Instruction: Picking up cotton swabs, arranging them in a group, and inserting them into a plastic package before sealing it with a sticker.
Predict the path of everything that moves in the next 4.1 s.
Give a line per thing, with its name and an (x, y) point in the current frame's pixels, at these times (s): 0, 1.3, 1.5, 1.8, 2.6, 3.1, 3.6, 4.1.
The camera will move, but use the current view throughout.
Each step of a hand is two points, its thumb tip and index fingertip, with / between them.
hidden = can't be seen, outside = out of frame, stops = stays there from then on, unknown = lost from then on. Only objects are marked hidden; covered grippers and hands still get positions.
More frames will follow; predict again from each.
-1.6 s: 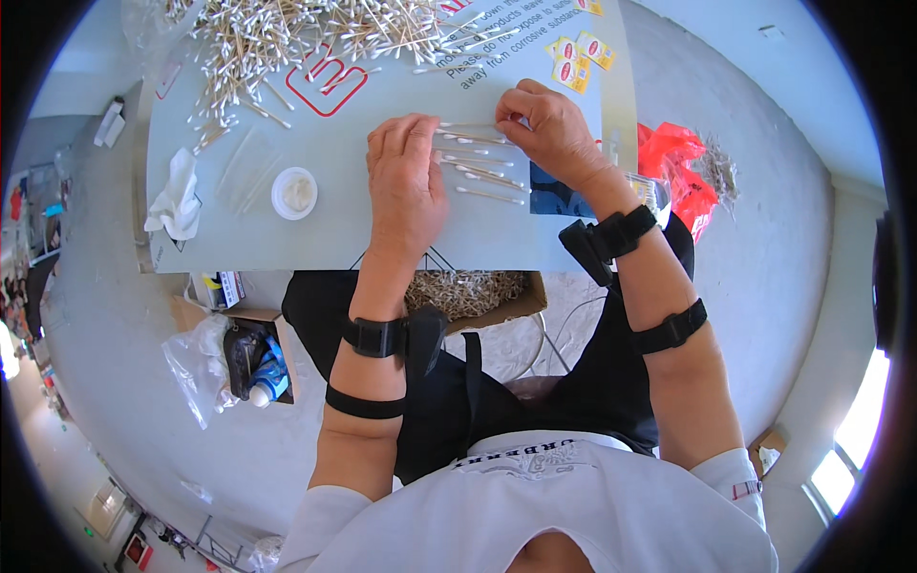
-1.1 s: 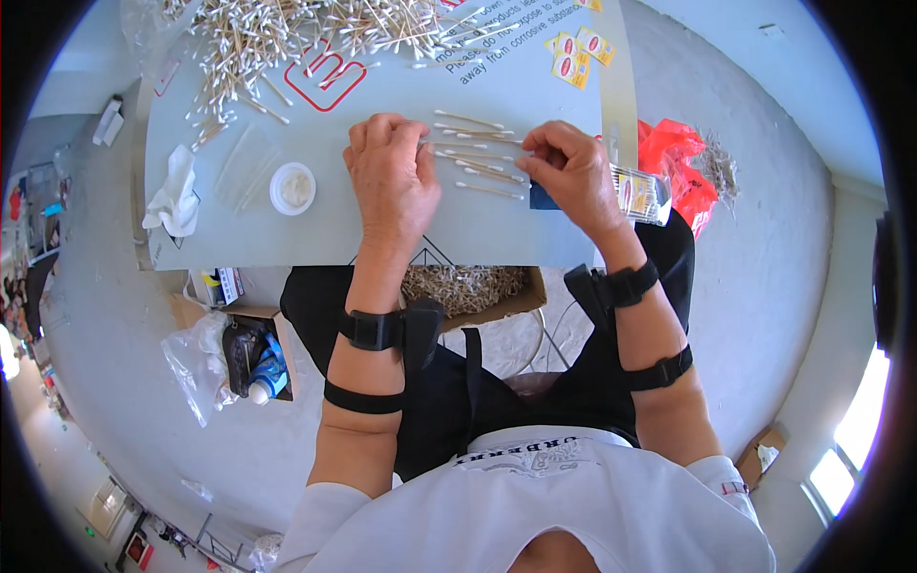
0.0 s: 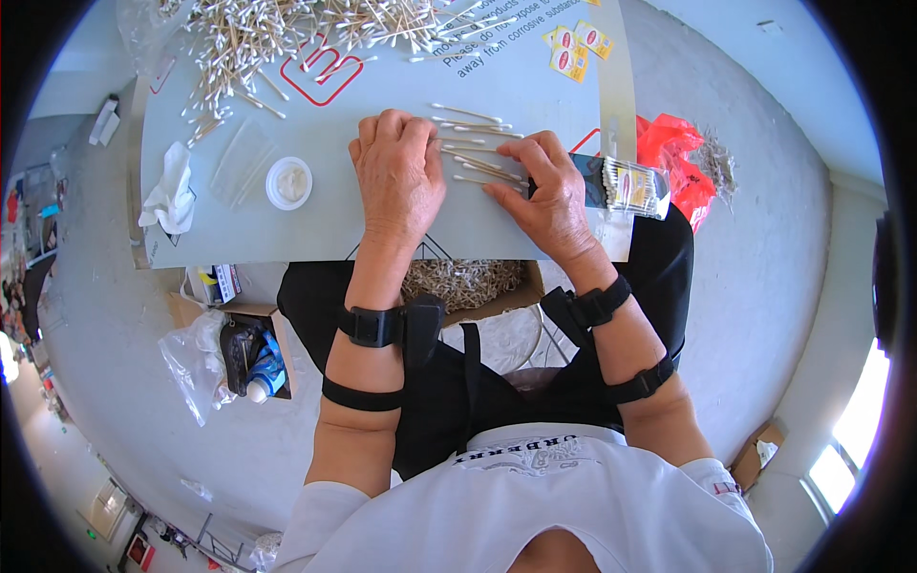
bunch of cotton swabs: (476, 152) (480, 156) (480, 152) (492, 153) (486, 162) (488, 162) (488, 161) (499, 165)
left hand: (431, 147)/(433, 137) (446, 151)/(444, 121) (447, 146)/(440, 101) (475, 149)/(469, 99) (473, 153)/(465, 113) (475, 154)/(461, 113) (474, 155)/(462, 114) (510, 187)/(485, 117)
right hand: (494, 192)/(503, 162) (510, 145)/(511, 133) (514, 140)/(515, 123) (517, 124)/(517, 104) (493, 70)/(490, 59) (498, 57)/(502, 55) (479, 75)/(488, 70) (537, 135)/(532, 121)

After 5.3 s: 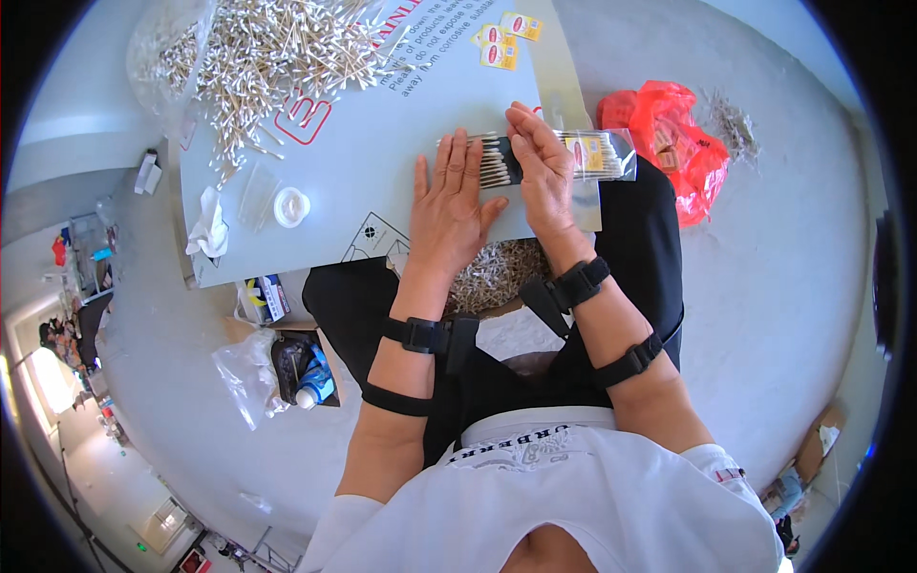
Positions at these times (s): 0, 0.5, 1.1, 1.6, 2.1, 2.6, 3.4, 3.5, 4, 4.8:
bunch of cotton swabs: (487, 162) (486, 160) (484, 160) (495, 157) (496, 159) (542, 155) (542, 155) (543, 154) hidden hidden
clear plastic swab package with yellow label: (596, 155) (596, 155) (596, 155) (596, 155) (587, 154) (578, 154) (573, 155) (574, 155) (592, 154) (602, 153)
left hand: (500, 200)/(474, 142) (496, 198)/(473, 141) (420, 140)/(424, 107) (513, 185)/(479, 124) (508, 189)/(479, 131) (553, 187)/(530, 126) (518, 126)/(501, 98) (518, 125)/(505, 97) (567, 122)/(552, 104) (405, 139)/(409, 139)
right hand: (517, 131)/(512, 110) (502, 154)/(493, 119) (517, 122)/(511, 101) (526, 161)/(516, 122) (545, 149)/(544, 106) (579, 145)/(583, 108) (600, 123)/(583, 136) (601, 124)/(584, 136) (613, 125)/(599, 153) (394, 85)/(401, 58)

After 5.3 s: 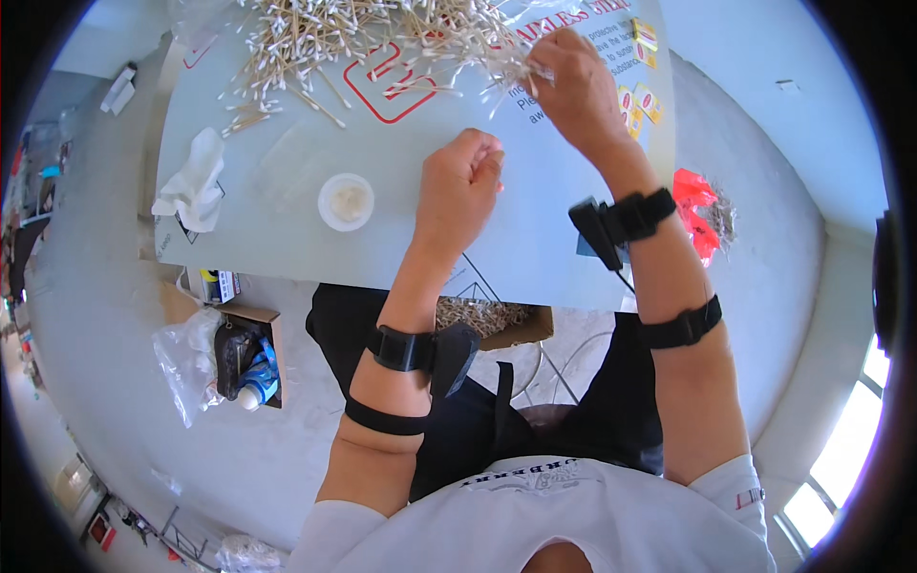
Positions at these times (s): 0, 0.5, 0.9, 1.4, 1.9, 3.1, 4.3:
bunch of cotton swabs: (504, 64) (538, 146) (516, 148) (532, 166) (529, 205) (535, 225) (535, 225)
left hand: (501, 153)/(502, 150) (501, 165)/(524, 124) (471, 151)/(471, 97) (472, 164)/(492, 145) (478, 153)/(481, 142) (469, 155)/(470, 141) (458, 165)/(463, 134)
right hand: (532, 70)/(529, 60) (571, 178)/(570, 162) (576, 194)/(578, 180) (551, 176)/(562, 162) (548, 215)/(557, 206) (526, 153)/(535, 146) (516, 164)/(517, 132)

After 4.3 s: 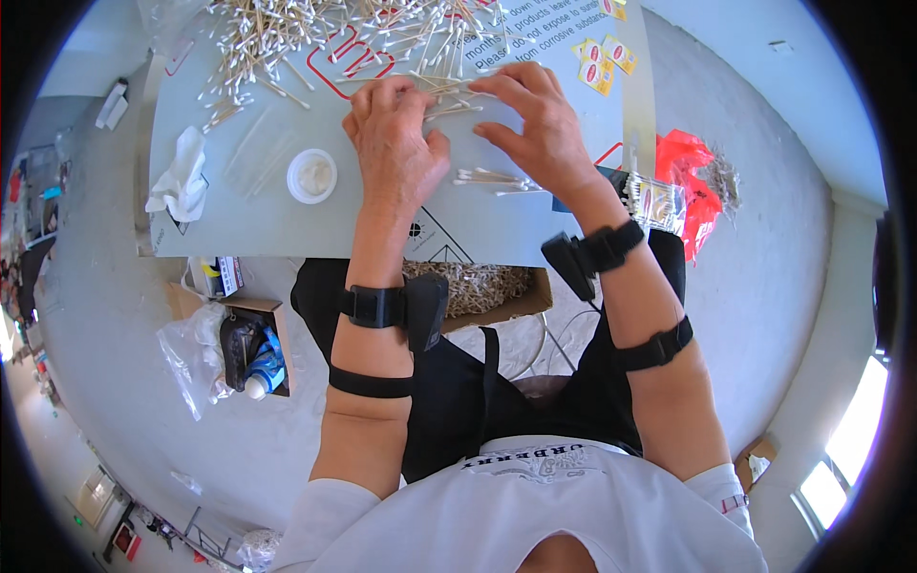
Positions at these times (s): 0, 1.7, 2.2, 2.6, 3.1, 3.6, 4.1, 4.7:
left hand: (428, 132)/(429, 101) (417, 115)/(415, 108) (420, 115)/(416, 109) (440, 116)/(441, 108) (399, 125)/(405, 106) (417, 121)/(423, 106) (415, 127)/(406, 92) (412, 126)/(401, 94)
right hand: (485, 125)/(480, 93) (523, 115)/(527, 106) (517, 104)/(519, 99) (510, 156)/(514, 140) (494, 107)/(499, 95) (506, 153)/(505, 141) (452, 103)/(448, 68) (448, 73)/(446, 71)

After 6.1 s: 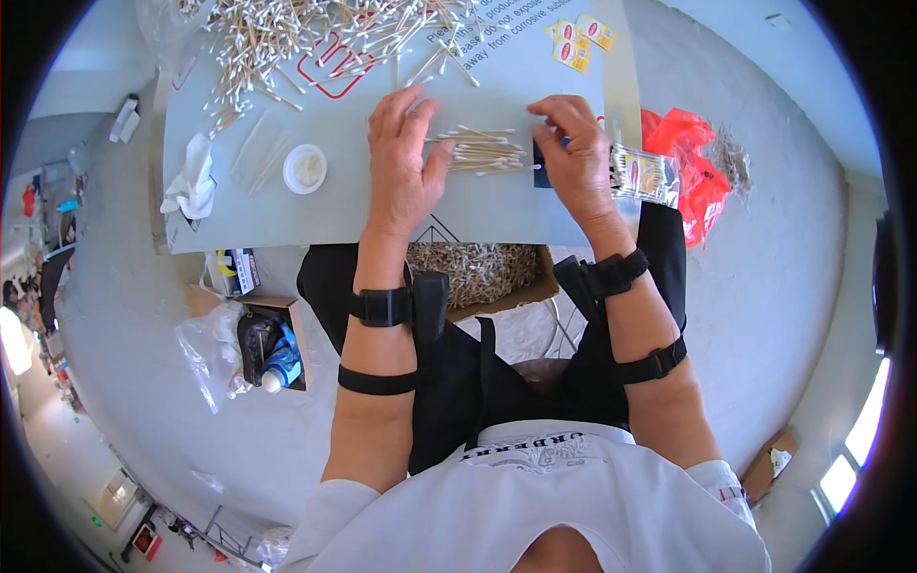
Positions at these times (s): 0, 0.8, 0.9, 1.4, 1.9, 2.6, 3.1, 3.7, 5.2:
bunch of cotton swabs: (481, 150) (495, 161) (508, 160) (526, 156) (525, 155) (527, 153) (527, 152) (534, 163) (537, 157)
left hand: (446, 141)/(442, 104) (463, 134)/(437, 101) (482, 135)/(456, 102) (539, 197)/(519, 125) (536, 195)/(516, 124) unknown
right hand: (534, 131)/(530, 112) (548, 142)/(536, 117) (548, 139)/(535, 117) (555, 186)/(552, 161) (551, 167)/(553, 171) (557, 167)/(559, 161) (554, 177)/(558, 172) (587, 149)/(584, 122) (595, 149)/(592, 125)

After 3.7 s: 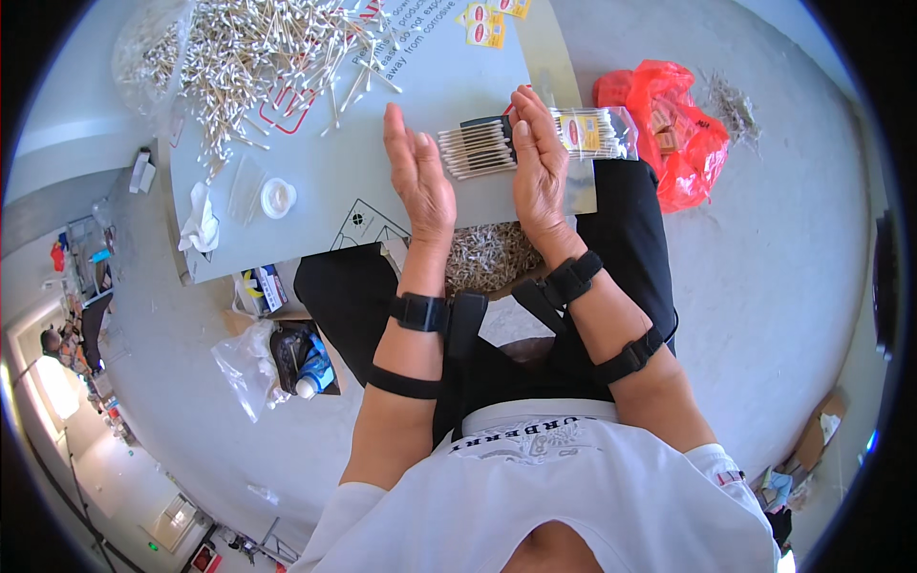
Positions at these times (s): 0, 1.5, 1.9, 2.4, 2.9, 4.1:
left hand: (435, 130)/(401, 102) (521, 181)/(489, 118) (424, 118)/(408, 88) (420, 125)/(411, 93) (512, 178)/(468, 115) (504, 178)/(476, 116)
right hand: (519, 122)/(514, 97) (529, 120)/(523, 97) (510, 124)/(505, 89) (509, 122)/(496, 92) (518, 121)/(512, 89) (519, 143)/(504, 110)

